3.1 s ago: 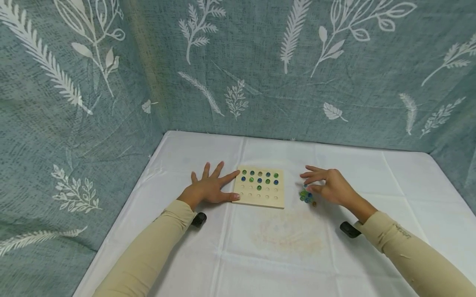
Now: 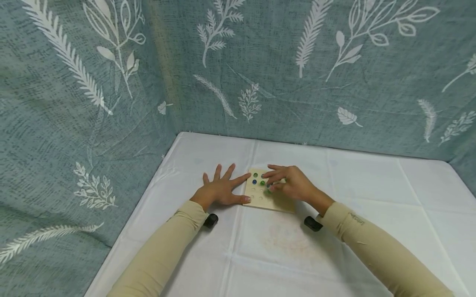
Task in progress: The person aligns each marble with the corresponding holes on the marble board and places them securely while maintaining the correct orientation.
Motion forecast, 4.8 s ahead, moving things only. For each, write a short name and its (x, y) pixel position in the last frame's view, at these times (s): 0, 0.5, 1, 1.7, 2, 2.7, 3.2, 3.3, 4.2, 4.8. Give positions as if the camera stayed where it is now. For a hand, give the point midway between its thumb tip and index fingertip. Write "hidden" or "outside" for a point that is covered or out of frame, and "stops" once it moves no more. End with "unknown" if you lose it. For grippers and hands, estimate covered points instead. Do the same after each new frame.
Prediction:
teal glass marble: (268, 186) (260, 187) (254, 186) stops
right hand: (257, 186) (250, 187) (245, 186) (241, 187) (241, 188) (241, 187) (245, 187) (247, 186) (267, 182) (284, 184)

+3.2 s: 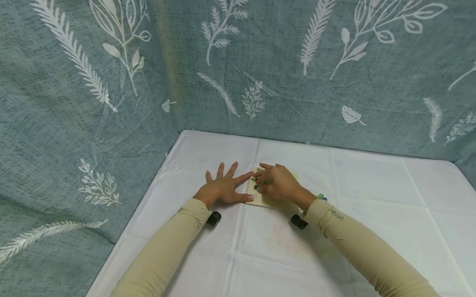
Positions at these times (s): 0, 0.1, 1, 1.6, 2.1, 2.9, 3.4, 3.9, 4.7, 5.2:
blue glass marble: (325, 200) (325, 200) (325, 200) (325, 200) (325, 200) (325, 200) (325, 200) (324, 198) (325, 195) (322, 190)
right hand: (248, 185) (249, 185) (270, 181) (287, 183) (301, 188) (314, 194) (311, 196) (311, 198) (312, 193) (309, 189)

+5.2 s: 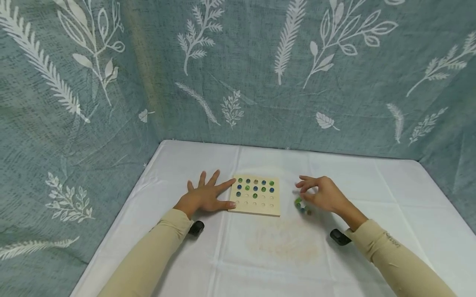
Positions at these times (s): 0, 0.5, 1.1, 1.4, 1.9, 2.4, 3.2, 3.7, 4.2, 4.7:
blue glass marble: (300, 193) (290, 191) (281, 189) (277, 189) (274, 192) (272, 195) stops
right hand: (289, 193) (278, 190) (270, 189) (266, 188) (263, 190) (261, 193) (272, 192) (290, 197) (300, 202) (300, 201)

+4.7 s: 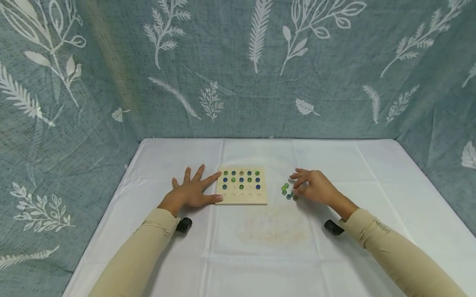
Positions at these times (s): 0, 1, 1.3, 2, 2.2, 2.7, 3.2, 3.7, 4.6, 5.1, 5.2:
green glass marble: (293, 193) (290, 191) (286, 186) (279, 184) (276, 184) (270, 183) (264, 182) (256, 183) (242, 186) (236, 187) (234, 187)
right hand: (284, 189) (279, 190) (275, 187) (267, 184) (264, 183) (258, 183) (251, 183) (246, 185) (231, 187) (224, 189) (222, 188)

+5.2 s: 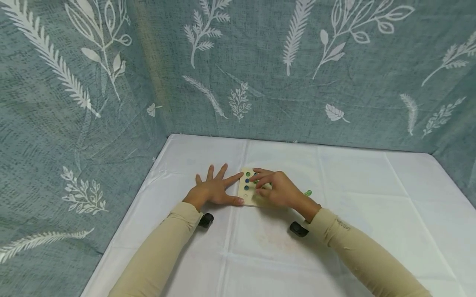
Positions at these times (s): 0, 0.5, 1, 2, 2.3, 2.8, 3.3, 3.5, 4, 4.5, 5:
green glass marble: (257, 189) (249, 191) (246, 192) stops
yellow-green glass marble: (307, 198) (307, 198) (307, 198) (307, 198) (307, 198) (307, 198) (307, 198) (307, 198) (305, 194) (301, 192) (298, 191)
right hand: (246, 189) (238, 191) (235, 192) (235, 194) (247, 188) (280, 186) (294, 190) (295, 192) (293, 193) (290, 190) (287, 190)

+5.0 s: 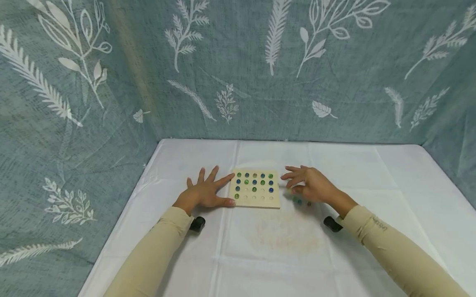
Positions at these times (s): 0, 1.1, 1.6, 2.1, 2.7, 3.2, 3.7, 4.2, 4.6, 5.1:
yellow-green glass marble: (288, 189) (278, 192) (273, 196) stops
amber glass marble: (309, 204) (309, 204) (309, 204) (309, 204) (309, 204) (309, 204) (309, 204) (308, 203) (306, 199) (296, 195)
right hand: (278, 188) (267, 193) (264, 197) (259, 199) (262, 196) (294, 191) (297, 201) (297, 202) (295, 198) (285, 195)

